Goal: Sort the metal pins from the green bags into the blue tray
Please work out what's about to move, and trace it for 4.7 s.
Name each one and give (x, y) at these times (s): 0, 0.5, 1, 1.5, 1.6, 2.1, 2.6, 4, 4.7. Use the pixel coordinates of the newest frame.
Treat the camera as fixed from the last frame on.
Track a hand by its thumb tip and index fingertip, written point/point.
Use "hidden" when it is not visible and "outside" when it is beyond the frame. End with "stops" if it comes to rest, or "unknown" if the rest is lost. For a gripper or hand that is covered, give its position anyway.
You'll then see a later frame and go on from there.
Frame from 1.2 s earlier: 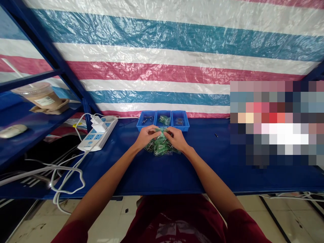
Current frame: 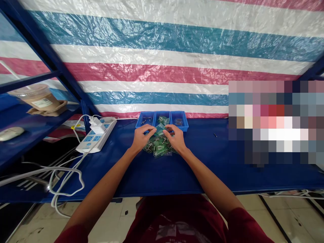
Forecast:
left hand: (157, 130)/(156, 131) (158, 131)/(156, 134) (157, 130)/(157, 122) (156, 129)/(155, 121) (157, 129)/(157, 125) (160, 133)/(159, 133) (157, 130)/(156, 132) (157, 132)/(158, 134) (159, 133)/(158, 134)
right hand: (164, 130)/(163, 129) (164, 130)/(163, 130) (166, 130)/(163, 131) (165, 132)/(160, 124) (164, 132)/(161, 126) (169, 128)/(163, 126) (164, 130)/(164, 129) (171, 137)/(169, 137) (165, 133)/(163, 134)

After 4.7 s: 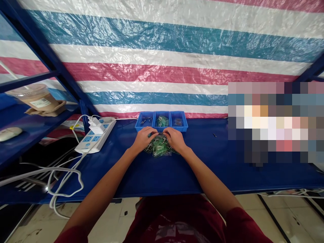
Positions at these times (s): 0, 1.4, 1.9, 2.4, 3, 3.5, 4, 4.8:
left hand: (158, 134)/(157, 135) (158, 130)/(157, 130) (155, 128)/(155, 128) (157, 130)/(158, 128) (157, 130)/(157, 128) (157, 130)/(157, 131) stops

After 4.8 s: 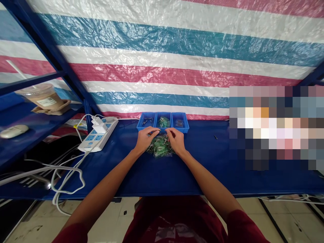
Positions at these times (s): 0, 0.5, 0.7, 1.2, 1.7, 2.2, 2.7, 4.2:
right hand: (168, 130)/(164, 132) (162, 134)/(160, 134) (162, 134)/(161, 135) (163, 133)/(161, 134) (163, 134)/(160, 134) (170, 130)/(166, 130) (165, 134)/(162, 132) (166, 136)/(166, 137)

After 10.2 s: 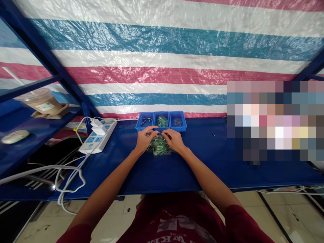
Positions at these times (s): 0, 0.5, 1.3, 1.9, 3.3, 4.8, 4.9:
small metal pin: (160, 133) (160, 131) (159, 135) (146, 123) hidden hidden hidden
left hand: (158, 131)/(158, 128) (159, 130)/(159, 132) (159, 131)/(159, 129) (147, 119)/(147, 125) (157, 139)/(154, 141) (156, 131)/(157, 130) (156, 131)/(157, 130)

